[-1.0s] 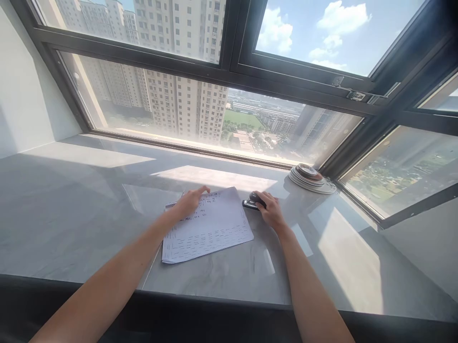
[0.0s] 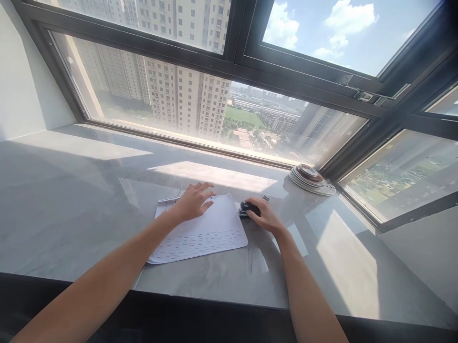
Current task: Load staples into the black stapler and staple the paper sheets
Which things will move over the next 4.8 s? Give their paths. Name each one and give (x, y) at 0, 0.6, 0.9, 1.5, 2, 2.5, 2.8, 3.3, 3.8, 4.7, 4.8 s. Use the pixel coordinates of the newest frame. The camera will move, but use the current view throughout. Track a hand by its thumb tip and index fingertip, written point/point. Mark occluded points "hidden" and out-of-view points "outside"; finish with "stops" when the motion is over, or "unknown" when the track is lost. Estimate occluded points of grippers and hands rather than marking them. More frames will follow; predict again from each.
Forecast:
black stapler: (250, 210) (243, 209) (244, 210) (246, 209) (255, 210) (265, 215) (281, 203) (236, 222) (226, 238) (208, 231) (184, 228)
stack of handwritten paper sheets: (200, 230) (200, 230) (200, 230) (199, 231) (197, 228) (199, 228) (214, 232) stops
left hand: (214, 204)/(219, 199) (230, 231)/(244, 222) (230, 233)/(244, 223) (229, 234)/(243, 223) (227, 233)/(241, 224) (228, 232)/(241, 224) (245, 244)/(261, 238) (196, 199)/(201, 201) (191, 194)/(200, 199) (179, 188)/(194, 193) (176, 187)/(192, 191)
right hand: (247, 210)/(243, 207) (242, 199)/(247, 212) (241, 201)/(246, 212) (237, 203)/(242, 212) (234, 206)/(238, 209) (253, 210)/(251, 203) (261, 196)/(261, 195) (225, 216)/(227, 211) (238, 222)/(225, 210) (218, 221)/(210, 209) (213, 221)/(199, 211)

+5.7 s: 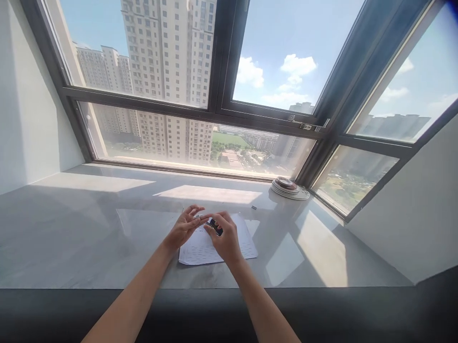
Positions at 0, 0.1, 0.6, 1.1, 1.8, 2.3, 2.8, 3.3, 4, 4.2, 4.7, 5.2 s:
black stapler: (215, 227) (229, 235) (219, 230) (205, 227) (205, 227) (205, 227) (205, 227) (205, 227) (229, 237) (231, 238) stops
stack of handwritten paper sheets: (217, 241) (217, 241) (217, 241) (217, 241) (241, 238) (199, 239) (191, 243) (227, 243) (231, 243) stops
small strip of staples: (254, 208) (254, 208) (254, 208) (254, 208) (254, 207) (226, 205) (195, 203) stops
left hand: (199, 220)/(198, 209) (200, 221)/(200, 210) (195, 216)/(197, 210) (179, 208)/(176, 214) (179, 209)/(176, 215) (166, 208)/(163, 214) (160, 208)/(158, 214) (210, 230)/(217, 222) (210, 239)/(211, 231) (210, 237)/(211, 231) stops
right hand: (207, 226)/(207, 215) (197, 226)/(193, 217) (222, 216)/(215, 217) (238, 212)/(235, 214) (253, 215)/(250, 216) (215, 210)/(213, 209) (211, 214)/(207, 212) unknown

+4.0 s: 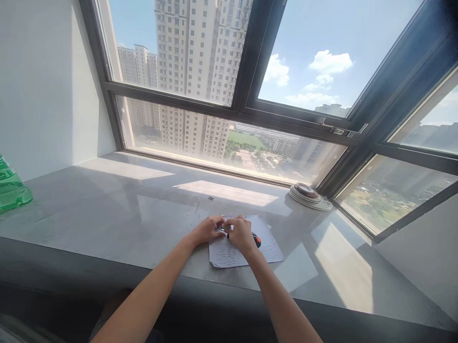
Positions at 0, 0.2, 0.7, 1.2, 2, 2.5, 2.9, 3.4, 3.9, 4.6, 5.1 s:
left hand: (223, 235)/(225, 227) (224, 233)/(225, 227) (224, 233)/(226, 230) (223, 231)/(226, 229) (222, 217)/(222, 219) (221, 221)/(225, 220) (220, 232)/(224, 226) stops
right hand: (228, 228)/(222, 227) (228, 228)/(222, 228) (229, 231)/(225, 231) (232, 228)/(226, 230) (223, 218)/(220, 220) (229, 221)/(224, 216) (227, 232)/(222, 230) (226, 230)/(222, 229) (229, 225)/(224, 228) (227, 225)/(225, 225) (227, 229)/(225, 231)

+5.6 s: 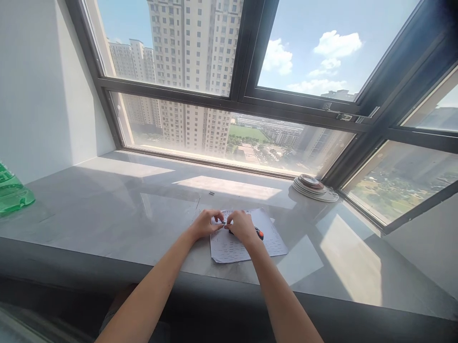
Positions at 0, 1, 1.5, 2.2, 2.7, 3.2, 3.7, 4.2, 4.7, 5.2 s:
black stapler: (248, 231) (247, 230) (271, 224) (271, 227) (277, 223) (275, 223) (247, 223) (251, 227) (250, 227) (250, 222)
stack of handwritten paper sheets: (245, 237) (245, 237) (237, 240) (234, 239) (228, 236) (235, 239) (238, 233) (241, 236) stops
left hand: (221, 225)/(224, 222) (223, 221)/(223, 219) (221, 221)/(223, 223) (244, 222)/(251, 216) (237, 221)/(247, 214) (243, 220)/(248, 217) (220, 215)/(225, 207) (219, 210)/(225, 206) (223, 208)/(227, 210) (223, 206)/(227, 208)
right hand: (227, 225)/(226, 225) (238, 233)/(236, 224) (267, 227)/(266, 218) (266, 229)/(264, 219) (272, 224)/(272, 216) (271, 221)/(273, 214) (244, 223)/(245, 214) (256, 219)/(251, 212) (261, 221)/(256, 212) (252, 225)/(247, 219)

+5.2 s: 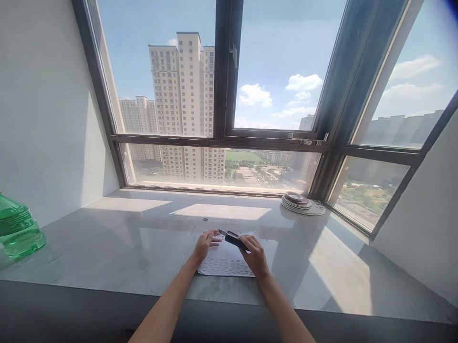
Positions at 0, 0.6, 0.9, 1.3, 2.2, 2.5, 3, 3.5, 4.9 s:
small strip of staples: (205, 219) (205, 219) (205, 219) (205, 219) (208, 216) (207, 219) (209, 218) (223, 228) hidden
small strip of staples: hidden hidden hidden (215, 236) (272, 215) (279, 222) stops
left hand: (215, 230)/(219, 232) (219, 238)/(220, 232) (217, 236)/(216, 231) (216, 234)/(215, 233) (207, 217)/(209, 217) (204, 222)/(209, 219) (209, 219)/(210, 218) (220, 229)/(227, 228) (224, 234)/(224, 235)
right hand: (241, 245)/(235, 240) (234, 250)/(224, 246) (237, 248)/(232, 242) (236, 250)/(238, 245) (271, 217)/(269, 215) (280, 223)/(280, 224) (268, 216)/(270, 220) (236, 246)/(239, 242) (236, 244)/(237, 240)

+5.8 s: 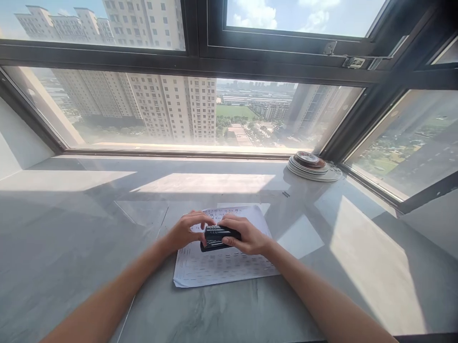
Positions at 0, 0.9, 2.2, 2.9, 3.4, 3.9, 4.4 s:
black stapler: (221, 237) (238, 215) (252, 212) (247, 214) (244, 216) (251, 211) (249, 214)
stack of handwritten paper sheets: (225, 246) (212, 244) (202, 250) (202, 253) (200, 250) stops
left hand: (210, 237)/(212, 226) (187, 211)/(195, 211) (198, 214)/(211, 205) (199, 215)/(211, 209) (201, 212)/(213, 210) (216, 230)/(224, 218) (214, 229)/(223, 217)
right hand: (224, 238)/(218, 230) (240, 214)/(233, 206) (252, 211)/(246, 208) (244, 202)/(243, 213) (240, 204)/(251, 218) (236, 208)/(243, 218) (241, 212)/(243, 212)

